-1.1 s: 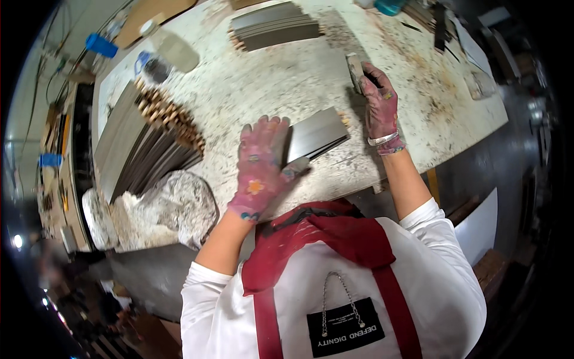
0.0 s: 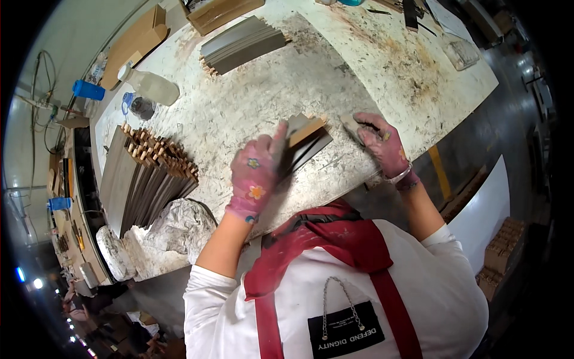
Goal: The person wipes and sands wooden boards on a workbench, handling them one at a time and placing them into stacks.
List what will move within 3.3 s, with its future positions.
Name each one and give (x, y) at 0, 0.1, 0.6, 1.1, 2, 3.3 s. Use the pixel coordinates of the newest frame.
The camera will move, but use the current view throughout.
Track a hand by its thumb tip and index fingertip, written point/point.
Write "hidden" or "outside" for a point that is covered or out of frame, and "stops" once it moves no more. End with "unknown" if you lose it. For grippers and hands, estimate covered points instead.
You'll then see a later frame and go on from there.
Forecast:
gray wooden board with end tabs: (285, 145) (285, 151) (283, 153) (286, 153) (289, 148) (100, 165)
small pale sanding block: (353, 128) (350, 128) (316, 123) (271, 200) (254, 194) (313, 95)
left hand: (281, 156)/(279, 126) (285, 164)/(288, 138) (297, 168)/(285, 138) (281, 151)/(279, 129) (319, 167)/(312, 146) (87, 171)/(91, 162)
right hand: (358, 134)/(355, 119) (356, 129)/(353, 116) (320, 131)/(321, 115) (286, 206)/(271, 200) (268, 187)/(251, 192) (323, 99)/(318, 85)

